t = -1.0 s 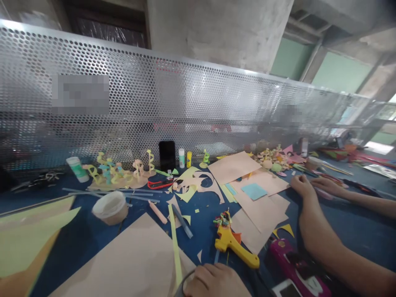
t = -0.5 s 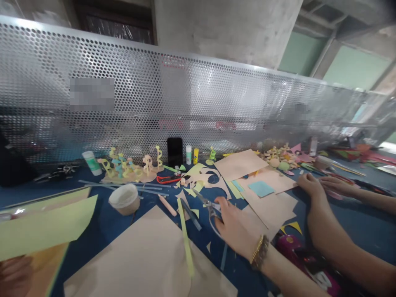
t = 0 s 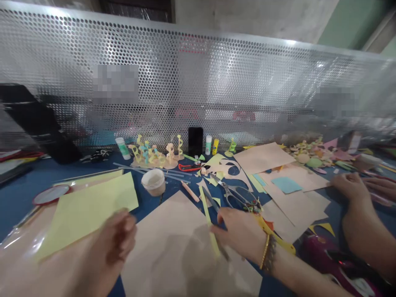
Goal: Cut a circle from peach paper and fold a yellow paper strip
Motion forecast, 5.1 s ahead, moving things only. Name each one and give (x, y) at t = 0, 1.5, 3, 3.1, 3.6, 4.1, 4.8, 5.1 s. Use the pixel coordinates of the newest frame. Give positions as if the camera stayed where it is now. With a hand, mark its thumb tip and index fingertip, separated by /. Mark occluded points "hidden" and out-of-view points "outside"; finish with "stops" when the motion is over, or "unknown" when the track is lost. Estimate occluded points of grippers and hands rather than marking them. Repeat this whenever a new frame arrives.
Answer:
yellow paper strip: (209, 221) (209, 215) (197, 221) (197, 220) (201, 227) (190, 233) (187, 223) (189, 226)
right hand: (215, 219)/(222, 221) (210, 225)/(207, 222) (219, 240)/(209, 246) (217, 234)/(213, 233) (221, 215)/(225, 206) (212, 232)/(204, 231) (213, 237)/(207, 236) (211, 240)/(207, 239)

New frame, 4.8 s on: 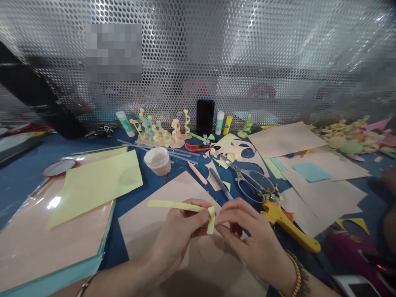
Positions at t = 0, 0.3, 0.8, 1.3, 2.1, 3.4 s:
yellow paper strip: (193, 208) (195, 212) (208, 202) (228, 218) (217, 208) (220, 214)
left hand: (215, 210)/(211, 209) (219, 215)/(212, 216) (199, 193)/(201, 190) (224, 229)/(222, 223) (216, 210)/(220, 221) (218, 212)/(213, 217)
right hand: (222, 226)/(215, 225) (220, 230)/(216, 229) (227, 217)/(231, 220) (228, 215)/(232, 220) (228, 215)/(223, 219) (231, 214)/(232, 215)

